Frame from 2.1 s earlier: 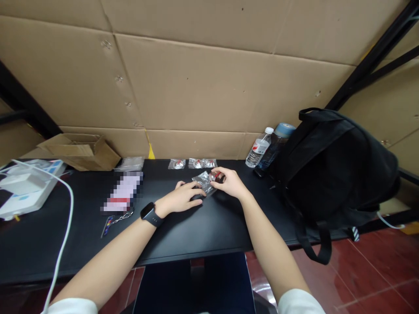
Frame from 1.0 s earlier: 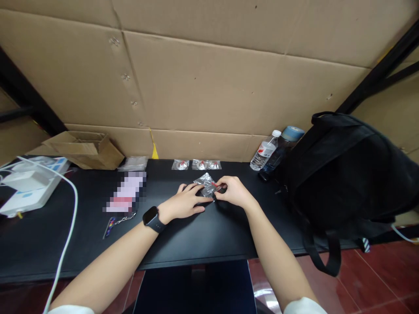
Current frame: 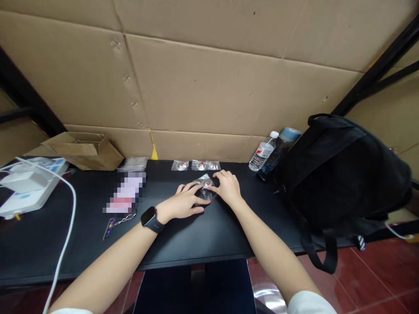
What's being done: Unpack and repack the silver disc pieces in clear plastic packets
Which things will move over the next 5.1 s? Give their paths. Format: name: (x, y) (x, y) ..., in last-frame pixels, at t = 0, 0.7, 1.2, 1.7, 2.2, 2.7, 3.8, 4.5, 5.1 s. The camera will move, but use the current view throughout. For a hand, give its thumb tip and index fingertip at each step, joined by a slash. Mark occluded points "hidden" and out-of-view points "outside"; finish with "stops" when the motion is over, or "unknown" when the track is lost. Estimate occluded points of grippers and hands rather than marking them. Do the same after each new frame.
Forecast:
clear plastic packet: (206, 187) (204, 192) (205, 184) (203, 188) (203, 189) (204, 184) hidden (190, 174) (189, 175)
pair of silver discs with red tips: (207, 186) (204, 185) (205, 184) (203, 188) (203, 189) (204, 184) hidden (190, 174) (189, 175)
left hand: (202, 209)/(211, 203) (195, 191)/(200, 189) (197, 187)/(197, 186) (195, 189)/(197, 186) (201, 193)/(199, 189) (197, 185)/(196, 187) unknown
right hand: (210, 186)/(213, 178) (211, 192)/(208, 187) (213, 186)/(212, 187) (212, 187)/(213, 190) (209, 191)/(205, 187) (208, 187)/(208, 177) (212, 183)/(212, 172) (221, 178)/(221, 168) (231, 193)/(225, 181)

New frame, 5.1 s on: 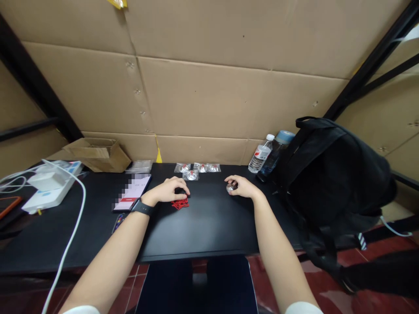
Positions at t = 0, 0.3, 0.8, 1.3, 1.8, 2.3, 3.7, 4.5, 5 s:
clear plastic packet: (191, 175) (191, 175) (191, 175) (190, 176) (190, 174) (169, 168) stops
pair of silver discs with red tips: (191, 175) (191, 175) (191, 175) (190, 175) (190, 173) (169, 168) hidden (172, 169) (172, 169)
small red sleeve: hidden hidden (188, 192) (186, 191) (186, 191) (186, 191) (186, 191) (187, 193) (192, 183)
left hand: (186, 196)/(188, 195) (187, 197)/(187, 197) (188, 190)/(186, 192) (187, 177)/(183, 173) (184, 173)/(183, 174) (166, 168)/(162, 165) (176, 173)/(177, 165) (186, 189)/(186, 192) (189, 183)/(191, 185)

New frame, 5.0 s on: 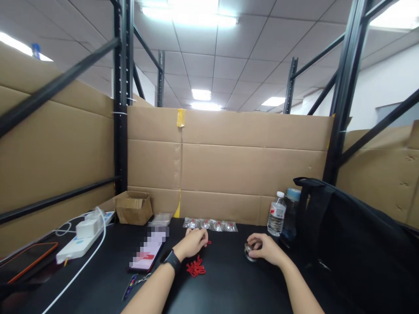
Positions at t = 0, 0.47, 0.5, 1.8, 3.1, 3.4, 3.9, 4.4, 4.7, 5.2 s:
silver disc: (250, 249) (238, 239) (236, 238) (221, 232) (222, 233) (222, 232) (218, 232) (216, 241) (221, 248) (224, 251)
small red sleeve: (208, 243) (213, 238) (213, 237) (213, 232) (216, 231) (216, 230) (218, 232) (218, 242) (222, 247) (225, 250)
left hand: (206, 241)/(207, 244) (211, 240)/(210, 240) (211, 240)/(210, 240) (212, 231)/(214, 233) (215, 232)/(217, 233) (214, 230)/(215, 231) (216, 230)/(216, 231) (219, 247)/(218, 242) (205, 246)/(208, 247) (197, 256)/(200, 256)
right hand: (252, 256)/(249, 245) (238, 248)/(236, 233) (236, 248)/(234, 234) (213, 240)/(217, 227) (215, 241)/(217, 230) (216, 241)/(218, 231) (219, 235)/(216, 233) (220, 240)/(219, 242) (224, 243)/(224, 246) (252, 263)/(244, 247)

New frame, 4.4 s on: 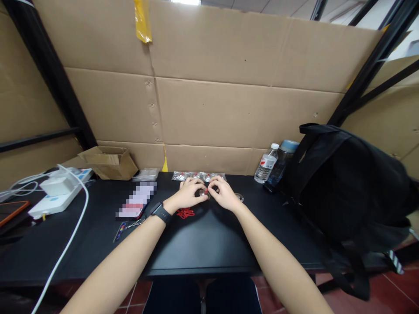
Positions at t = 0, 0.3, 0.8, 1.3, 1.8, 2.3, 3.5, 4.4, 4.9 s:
silver disc: (205, 191) (210, 196) (212, 198) stops
silver disc: (240, 197) (238, 197) (236, 196) (235, 193) (212, 185) (211, 186) (208, 182) (203, 197) (198, 197)
small red sleeve: (207, 191) (211, 194) (214, 196) (214, 196) hidden hidden hidden hidden hidden
small red sleeve: hidden hidden (189, 204) (198, 195) (205, 187) (207, 186) (208, 185) (204, 195) hidden
left hand: (208, 195)/(207, 191) (194, 194)/(198, 195) (187, 202)/(190, 202) (196, 194)/(195, 194) (205, 188)/(204, 186) (206, 186)/(206, 185) (206, 186)/(207, 186) (204, 193)/(204, 194) (196, 192)/(196, 196)
right hand: (209, 189)/(208, 191) (213, 192)/(213, 194) (238, 204)/(232, 193) (236, 199)/(231, 191) (209, 193)/(209, 179) (206, 194)/(208, 180) (209, 186)/(209, 188) (210, 191)/(209, 190) (218, 196)/(216, 198)

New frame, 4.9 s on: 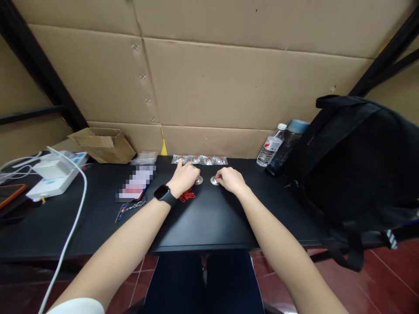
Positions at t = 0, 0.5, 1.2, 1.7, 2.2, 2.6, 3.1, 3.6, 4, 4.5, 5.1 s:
silver disc: (215, 181) (212, 165) (206, 162) (211, 164) (220, 161) (228, 162) (223, 180) (222, 180) (220, 181) (213, 181) (211, 181)
silver disc: (198, 180) (202, 162) (203, 160) (210, 163) (220, 159) (227, 160) (222, 179) (221, 178) (219, 179) (213, 180) (211, 180)
clear plastic packet: hidden hidden hidden (149, 158) (190, 159) (209, 179) stops
left hand: (197, 175)/(196, 179) (203, 165)/(204, 167) (195, 161)/(194, 161) (152, 162)/(150, 161) (191, 167)/(195, 166) (209, 181)/(211, 181) (211, 194)/(216, 191) (210, 198)/(219, 191) (209, 200)/(218, 192) (206, 197)/(215, 192) (204, 194)/(205, 192)
right hand: (219, 180)/(217, 181) (213, 165)/(214, 167) (209, 169)/(211, 159) (210, 170)/(212, 159) (218, 164)/(221, 154) (221, 166)/(223, 155) (224, 188)/(221, 182) (220, 189)/(220, 181) stops

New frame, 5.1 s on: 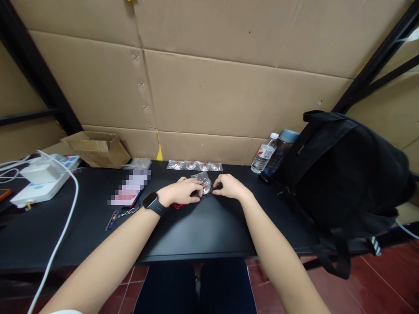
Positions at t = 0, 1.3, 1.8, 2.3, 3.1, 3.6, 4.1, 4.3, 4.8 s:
left hand: (199, 200)/(200, 198) (195, 197)/(203, 193) (198, 190)/(195, 192) (205, 191)/(203, 185) (204, 191)/(203, 186) (201, 189)/(201, 179) (201, 190)/(201, 182) stops
right hand: (214, 193)/(214, 188) (208, 186)/(207, 182) (207, 190)/(208, 186) (212, 187)/(208, 184) (211, 188)/(208, 185) (204, 187)/(205, 181) (209, 184)/(208, 179) stops

